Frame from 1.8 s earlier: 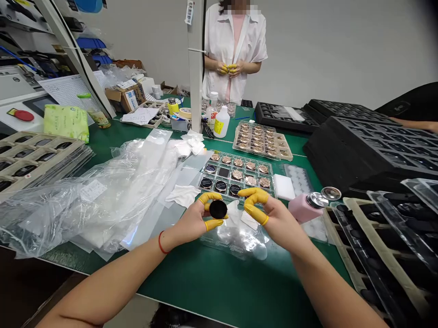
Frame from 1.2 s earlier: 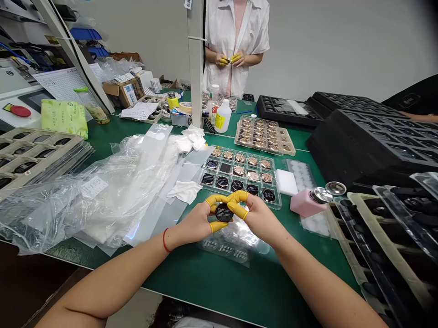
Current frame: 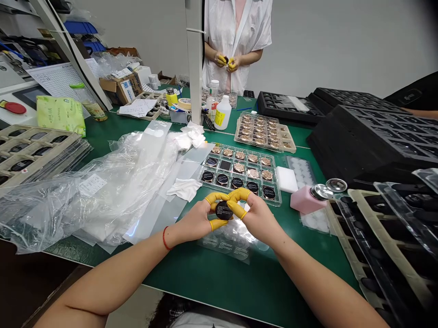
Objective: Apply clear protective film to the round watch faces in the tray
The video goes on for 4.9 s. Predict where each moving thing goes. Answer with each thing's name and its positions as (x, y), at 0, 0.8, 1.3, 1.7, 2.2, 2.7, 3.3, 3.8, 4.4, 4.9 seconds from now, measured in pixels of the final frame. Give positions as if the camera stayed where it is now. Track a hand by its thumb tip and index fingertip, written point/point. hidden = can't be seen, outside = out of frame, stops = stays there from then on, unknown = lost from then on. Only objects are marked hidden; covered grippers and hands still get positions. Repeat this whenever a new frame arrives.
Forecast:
round black watch face: (224, 210) (224, 209) (226, 213) (226, 215) (225, 215) (230, 219) (224, 211) (228, 175) (224, 165) (224, 165)
round black watch face: (239, 168) (239, 168) (239, 168) (239, 168) (239, 168) (239, 168) (239, 168) hidden hidden (223, 209)
white and yellow scraper card: (252, 212) (252, 212) (252, 211) (239, 212) (230, 219) (238, 208) (254, 211) (260, 218) stops
clear sheet of round printed films: (227, 245) (224, 248) (228, 257) (224, 258) (222, 257) (228, 264) (225, 256) (223, 244) (224, 250) (225, 249)
left hand: (232, 222)/(232, 200) (233, 222)/(232, 202) (235, 227)/(231, 205) (234, 227)/(233, 207) (231, 227)/(236, 210) (238, 233)/(237, 210) (233, 225)/(230, 203) (227, 212)/(221, 189) (226, 206)/(224, 197) (231, 223)/(233, 194)
right hand: (230, 202)/(228, 204) (247, 204)/(246, 202) (255, 217)/(256, 206) (248, 215)/(244, 210) (237, 223)/(230, 216) (249, 215)/(238, 209) (261, 216)/(254, 205) (231, 174)/(229, 169) (238, 167)/(237, 165) (231, 208)/(228, 204)

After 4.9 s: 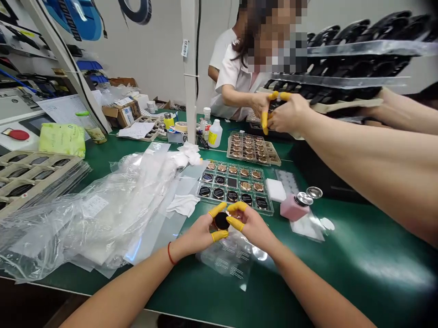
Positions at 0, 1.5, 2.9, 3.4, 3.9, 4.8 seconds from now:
clear sheet of round printed films: (227, 260) (224, 256) (228, 250) (228, 256) stops
right hand: (229, 220)/(226, 216) (223, 214)/(217, 215) (236, 211)/(237, 214) (229, 216)/(227, 217) stops

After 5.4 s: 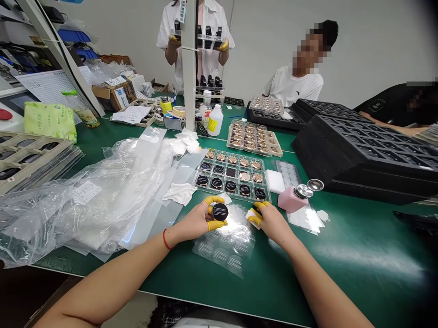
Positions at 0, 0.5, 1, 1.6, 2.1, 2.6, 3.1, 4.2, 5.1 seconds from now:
round black watch face: (220, 211) (220, 214) (223, 216) (223, 220) (225, 220) (222, 216) (221, 216) (221, 218) (222, 219)
white and yellow scraper card: (254, 217) (254, 218) (223, 221) (227, 215) (231, 213) (222, 227) (229, 225) hidden hidden
clear sheet of round printed films: (223, 248) (222, 249) (220, 255) (219, 256) (222, 261) (217, 259) (219, 257) (225, 272) (224, 276)
left hand: (227, 224)/(225, 204) (229, 226)/(226, 206) (229, 227)/(231, 212) (228, 229)/(232, 212) (232, 234)/(233, 214) (227, 230)/(228, 212) (228, 230)/(228, 211) (229, 224)/(230, 213) (233, 228)/(232, 216)
right hand: (253, 215)/(255, 214) (256, 220)/(257, 220) (230, 226)/(222, 218) (236, 221)/(225, 214) (239, 217)/(228, 213) (234, 231)/(222, 228) (240, 226)/(227, 224) (226, 224)/(219, 228) (226, 229)/(219, 232)

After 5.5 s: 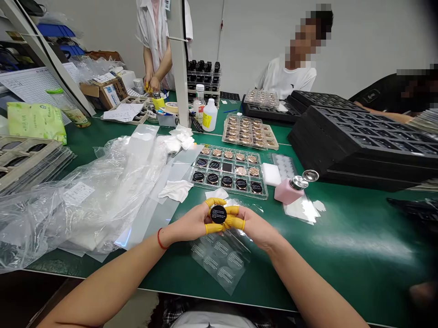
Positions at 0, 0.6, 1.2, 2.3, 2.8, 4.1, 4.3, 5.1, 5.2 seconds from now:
round black watch face: (218, 214) (219, 216) (219, 213) (227, 167) stops
round black watch face: (240, 170) (240, 170) (240, 170) (239, 168) (211, 203) (215, 220) (216, 216) (222, 211) (223, 211)
clear sheet of round printed films: (221, 261) (219, 265) (219, 255) (220, 242) (220, 242) (217, 267) (217, 263) (223, 254) (224, 254)
small white wipe: (217, 193) (217, 193) (217, 193) (217, 193) hidden (211, 195) (221, 191) (296, 181) (296, 182)
left hand: (225, 229)/(229, 207) (225, 235)/(229, 210) (226, 230)/(230, 207) (217, 203)/(217, 193) (218, 209)/(220, 192) (223, 236)/(227, 216) (223, 232)/(225, 212) (226, 222)/(224, 205) (226, 222)/(224, 205)
right hand: (222, 222)/(216, 223) (225, 223)/(219, 222) (223, 220)/(218, 221) (237, 173)/(237, 171) (216, 210)/(209, 202) (217, 196)/(216, 195) (227, 191)/(227, 194) (302, 187)/(295, 185) (305, 187)/(295, 185)

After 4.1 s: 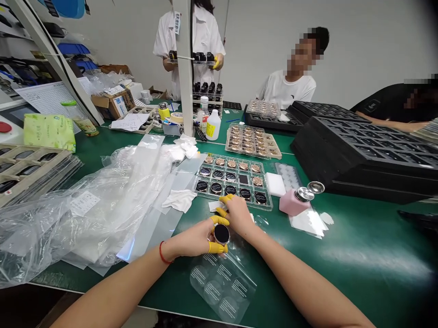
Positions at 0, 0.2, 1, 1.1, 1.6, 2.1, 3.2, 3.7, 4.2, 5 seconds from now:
round black watch face: (221, 234) (222, 230) (227, 224) (227, 225) (224, 222) (218, 216) (216, 214) (214, 212) (212, 207) (209, 207)
clear sheet of round printed films: (222, 285) (223, 280) (228, 270) (229, 271) (232, 269) (218, 261) (222, 255) (221, 251) (220, 243) (220, 236)
small white wipe: (215, 206) (225, 202) (302, 193) (303, 193) (300, 193) (215, 219) (226, 207) (224, 209) (224, 208) (228, 211)
left hand: (229, 251)/(232, 229) (228, 247)/(230, 225) (231, 235)/(229, 217) (232, 236)/(229, 217) (230, 235)/(227, 212) (223, 229)/(223, 210) (225, 226)/(221, 205) (223, 223)/(218, 203) (220, 217)/(214, 199) (215, 216)/(209, 199)
right hand: (221, 207)/(221, 206) (231, 202)/(232, 205) (309, 199)/(301, 197) (312, 200)/(302, 196) (305, 198)/(295, 194) (224, 227)/(213, 223) (235, 216)/(223, 214) (230, 219)/(217, 213) (231, 214)/(222, 211) (235, 206)/(231, 205)

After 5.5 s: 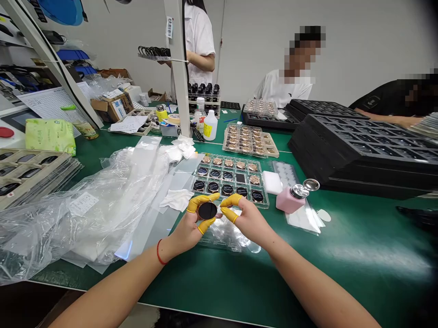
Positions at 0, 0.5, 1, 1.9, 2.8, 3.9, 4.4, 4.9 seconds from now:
round black watch face: (207, 210) (213, 212) (217, 219) (217, 219) (217, 219) (216, 223) (216, 222) (215, 219)
white and yellow scraper card: (243, 218) (243, 218) hidden hidden hidden (220, 217) (239, 203) (243, 211)
clear sheet of round printed films: (218, 238) (218, 252) (221, 254) (221, 255) (220, 255) (215, 263) (221, 279) (218, 264)
round clear protective film: hidden (228, 194) (217, 218) (217, 218) (217, 218) hidden hidden hidden
left hand: (213, 218)/(211, 200) (219, 224)/(218, 204) (223, 229)/(224, 210) (224, 230)/(225, 211) (224, 230)/(224, 210) (226, 233)/(226, 214) (224, 232)/(222, 227) (224, 233)/(221, 212)
right hand: (226, 209)/(222, 208) (232, 199)/(232, 201) (224, 213)/(223, 215) (224, 213)/(223, 215) (223, 213)/(222, 215) (224, 223)/(217, 219) (239, 204)/(237, 202) (239, 208)/(240, 212)

